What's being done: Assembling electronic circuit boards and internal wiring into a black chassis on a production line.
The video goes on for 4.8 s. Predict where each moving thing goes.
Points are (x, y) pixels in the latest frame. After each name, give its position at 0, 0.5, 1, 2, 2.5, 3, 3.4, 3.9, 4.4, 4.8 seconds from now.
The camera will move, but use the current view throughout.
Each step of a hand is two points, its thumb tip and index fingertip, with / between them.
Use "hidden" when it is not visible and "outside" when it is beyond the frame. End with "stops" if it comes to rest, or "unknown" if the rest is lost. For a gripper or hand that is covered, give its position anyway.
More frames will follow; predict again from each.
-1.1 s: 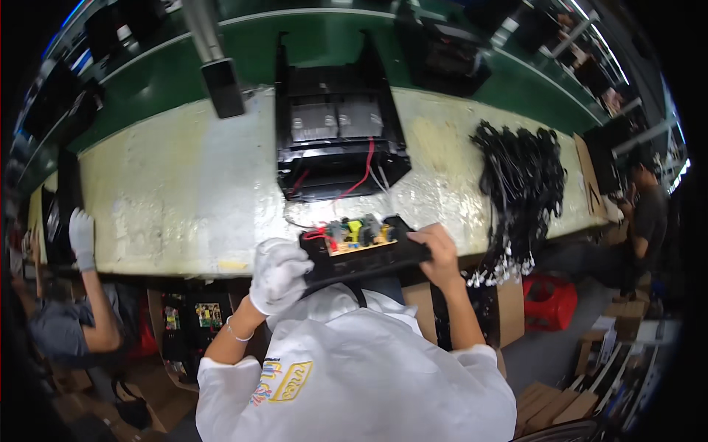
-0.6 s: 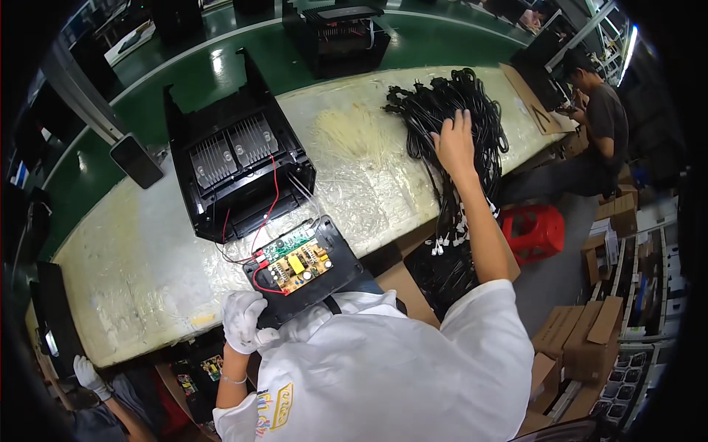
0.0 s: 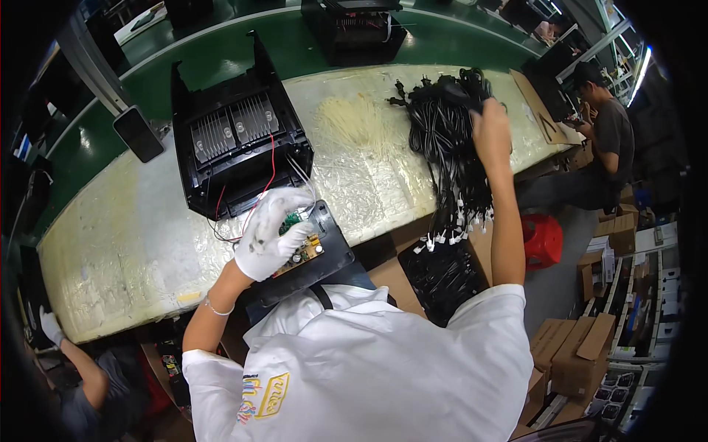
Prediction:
coiled black power cord: (459, 97) (264, 109) (207, 104) (291, 110) (279, 121) (263, 124) (216, 99) (230, 101) stops
left hand: (306, 226)/(302, 200) (248, 86)/(285, 83) (153, 70)/(178, 64) (204, 86)/(257, 61) (200, 102)/(239, 78) (207, 111)/(227, 97) (211, 103)/(202, 87) (216, 105)/(213, 93) stops
right hand: (476, 107)/(487, 107) (329, 157)/(304, 160) (308, 226)/(304, 231) (320, 215)/(318, 211) (322, 219)/(316, 217) (320, 223)/(317, 216) (477, 151)/(416, 234) (322, 215)/(283, 286) (264, 304)/(230, 353) (242, 398)/(209, 430)

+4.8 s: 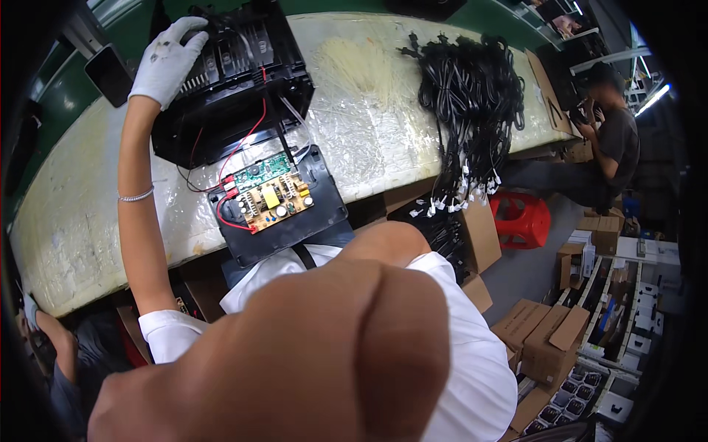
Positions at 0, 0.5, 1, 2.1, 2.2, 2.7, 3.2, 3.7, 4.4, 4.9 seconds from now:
thin white cable tie: hidden hidden hidden hidden (311, 137) (314, 132) (276, 135) (312, 130) (312, 132) (318, 132)
left hand: (200, 33)/(198, 22) (203, 31)/(202, 19) (196, 35)/(197, 22) (278, 164)/(278, 152) (291, 153)/(293, 145) (281, 145)/(276, 146) (265, 142)/(264, 145) (300, 140)/(306, 125) (286, 155)/(307, 125) (302, 151)/(315, 130)

